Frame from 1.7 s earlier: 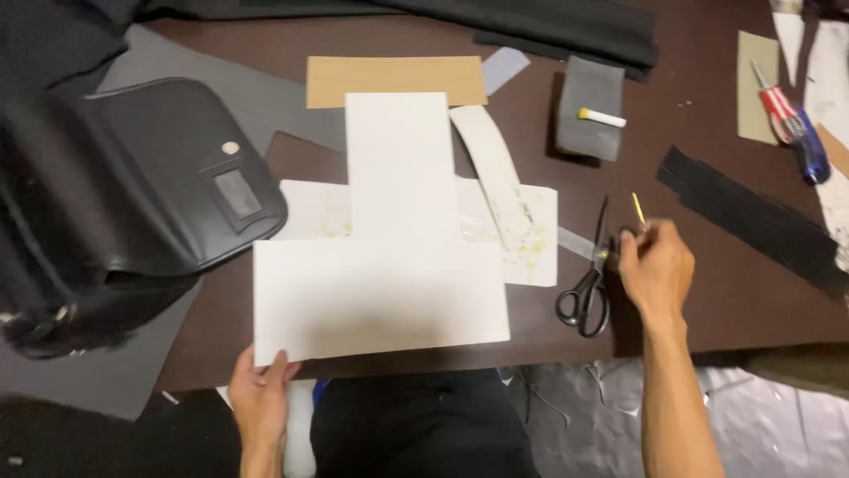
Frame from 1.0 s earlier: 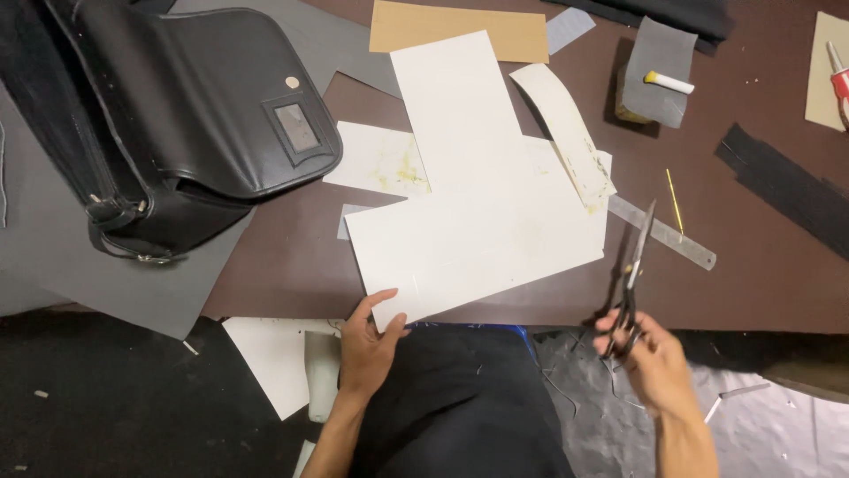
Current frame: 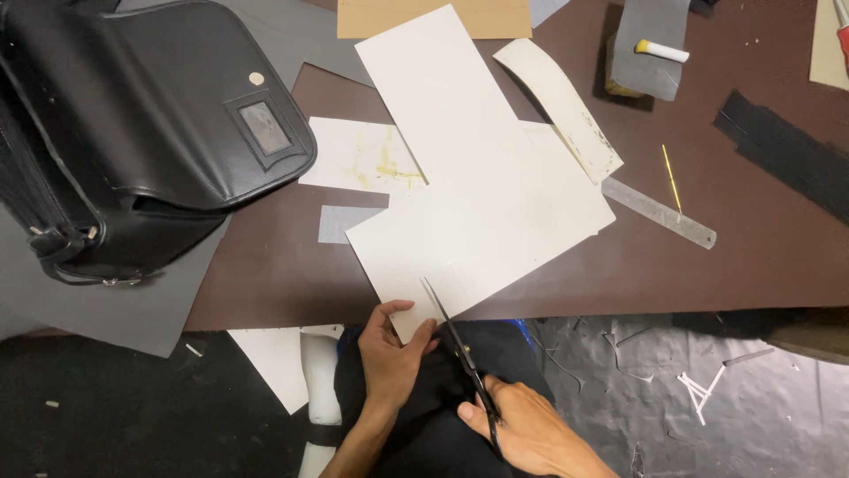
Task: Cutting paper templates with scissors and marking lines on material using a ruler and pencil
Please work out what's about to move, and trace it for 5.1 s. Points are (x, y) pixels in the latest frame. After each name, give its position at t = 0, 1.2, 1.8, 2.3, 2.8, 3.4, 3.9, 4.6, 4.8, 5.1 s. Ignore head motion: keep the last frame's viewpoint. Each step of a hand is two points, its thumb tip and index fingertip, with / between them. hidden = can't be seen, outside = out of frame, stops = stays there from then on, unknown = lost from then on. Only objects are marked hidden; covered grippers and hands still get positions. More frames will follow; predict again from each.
black scissors: (467, 361) (500, 360) (481, 326) (485, 331) (485, 365) (479, 367) (478, 366) (469, 355) (465, 348) (461, 337)
T-shaped white card sheet: (471, 189) (436, 195) (430, 193) (400, 184) (417, 193) (409, 176) (408, 176) (415, 188) (435, 204) (447, 218)
left hand: (433, 320)/(417, 307) (348, 318)/(341, 285) (390, 296)/(374, 273) (306, 215)/(258, 180) (345, 230)/(323, 186) (344, 229)/(313, 177) (345, 232)/(312, 178) (358, 240)/(327, 185) (373, 254)/(347, 200) (385, 266)/(363, 212)
right hand: (460, 407)/(487, 419) (513, 395)/(537, 426) (479, 349)/(502, 392) (487, 368)/(501, 390) (495, 415)/(502, 417) (485, 420)/(493, 414) (483, 424)/(492, 409) (460, 404)/(506, 411) (460, 388)/(501, 396) (450, 375)/(478, 394)

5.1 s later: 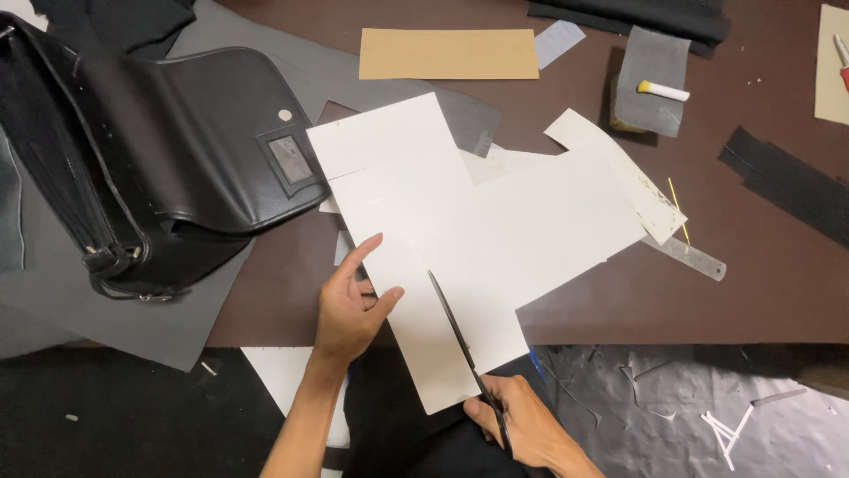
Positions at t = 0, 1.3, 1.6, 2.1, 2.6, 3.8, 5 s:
black scissors: (471, 361) (443, 276) (444, 258) (451, 237) (434, 228) (432, 225) (429, 306)
T-shaped white card sheet: (459, 246) (497, 248) (506, 242) (512, 222) (516, 225) stops
long white card strip: hidden hidden hidden (400, 309) (385, 306) (378, 295) (374, 297)
left hand: (399, 289)/(380, 239) (411, 309)/(405, 250) (411, 308)/(408, 251) (392, 303)/(395, 246) (382, 285)/(384, 242) (375, 285)/(357, 238) (420, 361)/(455, 314)
right hand: (460, 399)/(487, 419) (434, 302)/(462, 327) (433, 280)/(460, 316) (448, 260)/(473, 289) (436, 243)/(447, 278) (457, 219)/(418, 273) (428, 324)/(454, 313)

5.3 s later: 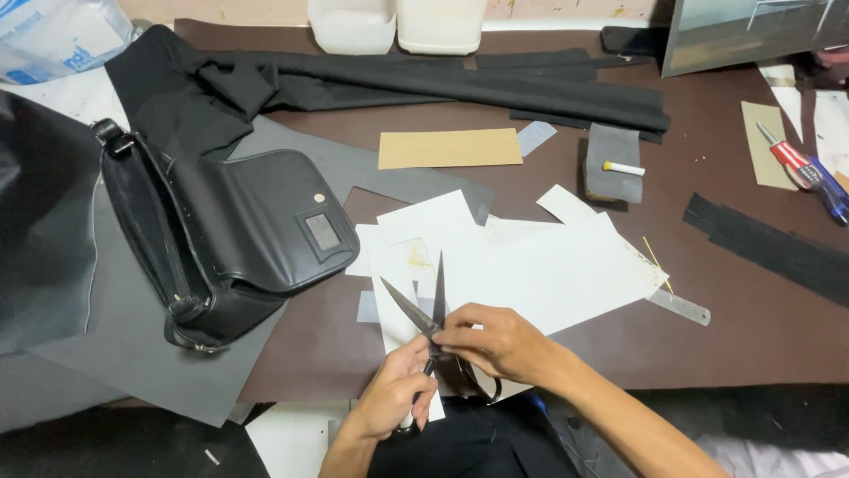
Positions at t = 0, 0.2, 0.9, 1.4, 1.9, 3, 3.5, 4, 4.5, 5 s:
black scissors: (436, 337) (440, 334) (442, 330) (459, 324) (505, 327) (460, 388) (455, 393) (453, 389) (467, 377) (510, 364)
long white card strip: (399, 329) (399, 329) (399, 329) (399, 329) (396, 326) (369, 227) (371, 232) (372, 230) (410, 213) (500, 188)
left hand: (426, 391)/(458, 359) (437, 383)/(460, 357) (433, 368)/(442, 361) (424, 341)/(423, 311) (415, 361)/(362, 318) (414, 305)/(388, 259) (413, 304)/(389, 256) (413, 302)/(389, 255) (437, 285)/(422, 239) (495, 264)/(489, 216)
right hand: (447, 348)/(437, 336) (436, 341)/(465, 338) (462, 323)/(455, 353) (456, 385)/(451, 383) (489, 379)/(480, 363) (458, 445)/(464, 452) (453, 446)/(468, 455) (454, 443)/(470, 452) (459, 424)/(474, 441) (502, 411)/(504, 427)

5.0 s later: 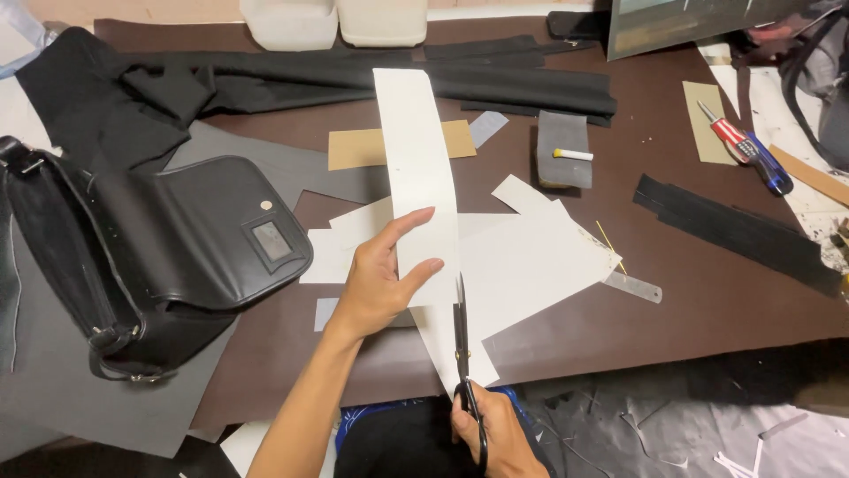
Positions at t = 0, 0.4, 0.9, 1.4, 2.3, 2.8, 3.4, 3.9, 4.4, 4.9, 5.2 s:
black scissors: (464, 362) (454, 368) (413, 369) (413, 365) (425, 360) stops
long white card strip: (421, 189) (396, 187) (330, 202) (330, 197) (351, 183) (354, 184) (353, 183) (367, 197) stops
left hand: (438, 263)/(429, 214) (423, 272)/(412, 222) (366, 278)/(348, 229) (366, 275)/(348, 227) (383, 268)/(369, 218) (386, 267)/(371, 218) (374, 256)/(356, 206) (390, 284)/(367, 229) stops
right hand: (456, 412)/(462, 426) (451, 418)/(454, 435) (410, 419)/(426, 432) (409, 414)/(422, 427) (416, 404)/(431, 419) (414, 396)/(434, 419) (416, 402)/(438, 421) (416, 401)/(430, 417) (415, 401)/(429, 418) (414, 394)/(436, 416) (412, 395)/(432, 421)

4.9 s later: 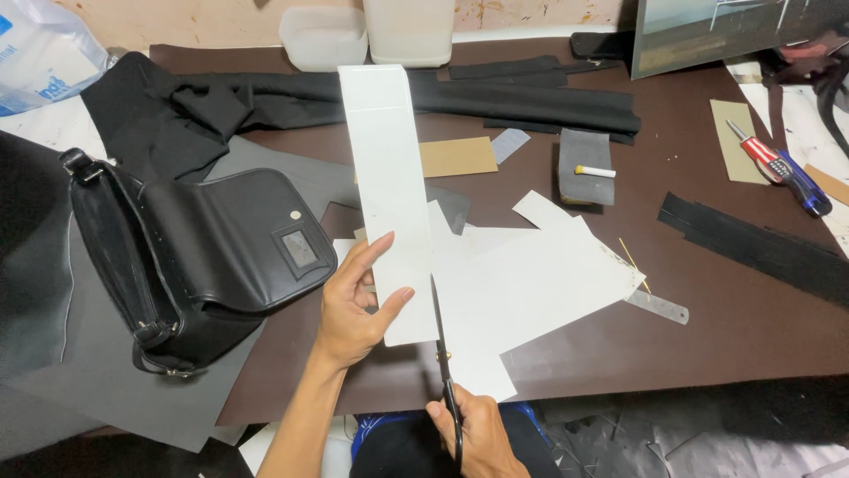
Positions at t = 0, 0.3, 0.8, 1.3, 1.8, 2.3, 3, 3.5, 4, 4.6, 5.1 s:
black scissors: (444, 364) (444, 365) (455, 357) (454, 356) (449, 356) (451, 361) (458, 350) (457, 349) (451, 358) (460, 354) (457, 353)
long white card strip: (391, 206) (391, 207) (414, 236) (413, 235) (413, 236) (410, 253) (426, 270) (424, 271) (416, 282) (428, 323) (426, 322)
left hand: (409, 291)/(392, 239) (409, 293)/(391, 239) (427, 319)/(414, 265) (426, 320)/(412, 264) (410, 279)/(410, 270) (417, 284)/(410, 240) (430, 307)/(419, 256) (431, 306)/(419, 256) (418, 265)/(405, 216) (432, 302)/(423, 254) (431, 301)/(420, 253)
right hand: (430, 402)/(452, 425) (428, 402)/(447, 430) (435, 396)/(452, 414) (436, 391)/(450, 417) (433, 392)/(452, 425) (432, 402)/(449, 420) (441, 393)/(449, 409) (437, 384)/(448, 417) (432, 395)/(445, 424) (445, 395)/(429, 407) (437, 386)/(456, 419)

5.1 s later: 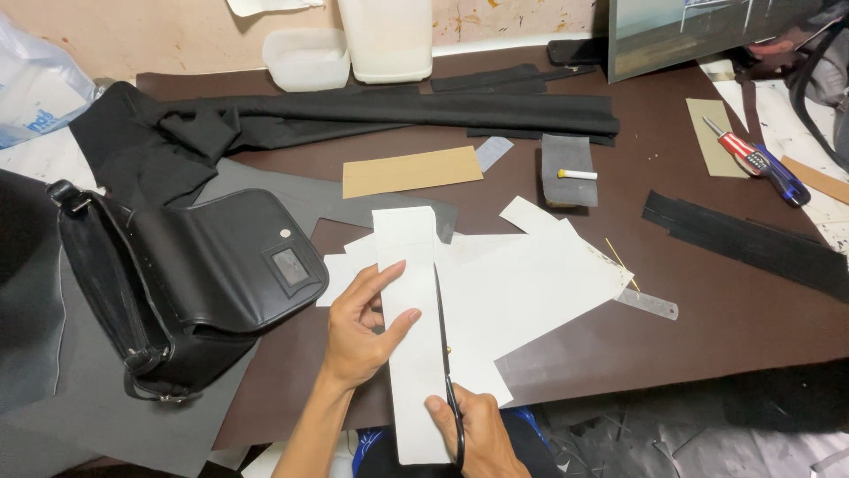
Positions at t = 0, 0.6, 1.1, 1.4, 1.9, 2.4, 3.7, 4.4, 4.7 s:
black scissors: (447, 361) (455, 350) (453, 350) (461, 343) (466, 337) (535, 282) (449, 367) stops
long white card strip: (413, 332) (426, 351) (424, 351) (430, 358) (435, 364) (430, 395) (318, 294) stops
left hand: (417, 311)/(404, 264) (429, 335)/(417, 283) (429, 336)/(416, 284) (436, 347)/(427, 296) (440, 354)/(433, 301) (443, 402)/(444, 312) (429, 308)/(403, 277) stops
right hand: (428, 395)/(449, 427) (435, 388)/(439, 410) (434, 386)/(459, 415) (441, 378)/(442, 403) (446, 369)/(450, 399) (496, 328)/(501, 340) (440, 411)/(443, 431) stops

